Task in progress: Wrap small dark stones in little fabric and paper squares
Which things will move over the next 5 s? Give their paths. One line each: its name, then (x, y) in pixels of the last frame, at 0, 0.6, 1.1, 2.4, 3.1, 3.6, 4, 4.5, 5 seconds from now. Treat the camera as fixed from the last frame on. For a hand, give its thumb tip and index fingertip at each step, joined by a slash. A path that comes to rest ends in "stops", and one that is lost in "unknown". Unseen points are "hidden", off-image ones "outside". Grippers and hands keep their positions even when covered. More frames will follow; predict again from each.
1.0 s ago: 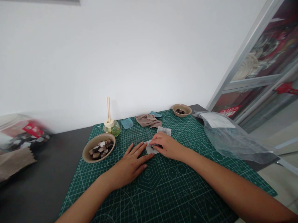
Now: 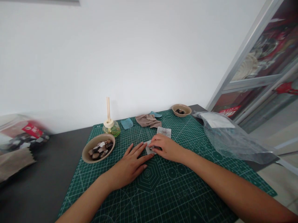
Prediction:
small dark stone: (153, 149) (154, 148) (154, 146) (156, 147) (161, 140) (168, 128) (171, 126) (170, 128) (168, 131)
smudged grey paper square: (150, 148) (150, 148) (150, 148) hidden (152, 147) (156, 135) (179, 122) stops
blue and grey paper square: (127, 124) (127, 124) (127, 124) (127, 124) (127, 124) (127, 124) (127, 124) (127, 122) (146, 137)
crumpled brown cloth: (148, 121) (148, 121) (148, 121) (148, 121) (148, 121) (148, 121) (148, 121) (148, 121) (155, 123)
right hand: (154, 149)/(148, 148) (154, 150)/(149, 148) (154, 147)/(149, 146) (155, 148)/(150, 147) (159, 139)/(154, 138) (166, 127)/(161, 126) (168, 125)/(164, 123) (165, 127)/(162, 125) (163, 130)/(159, 128)

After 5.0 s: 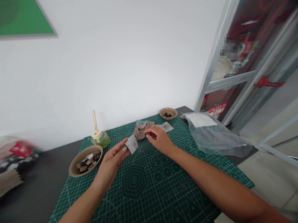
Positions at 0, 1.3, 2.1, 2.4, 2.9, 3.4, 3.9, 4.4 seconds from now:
small dark stone: (152, 136) (142, 153) stops
blue and grey paper square: (132, 144) (136, 157) stops
left hand: (127, 146)/(128, 138) (138, 178)/(143, 161) stops
right hand: (148, 135)/(144, 134) (140, 154)/(136, 154) (142, 155)/(137, 154) stops

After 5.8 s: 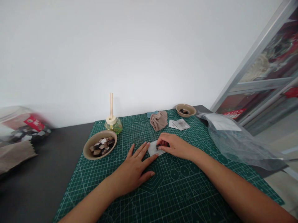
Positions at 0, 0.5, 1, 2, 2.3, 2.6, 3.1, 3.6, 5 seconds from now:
right hand: (159, 149)/(158, 147) (158, 148)/(153, 148) (158, 149)/(153, 149) (158, 149)/(153, 149) (158, 149)/(154, 150) (157, 150)/(152, 151) (158, 149)/(156, 149) (158, 151)/(156, 150) (156, 150)/(152, 151)

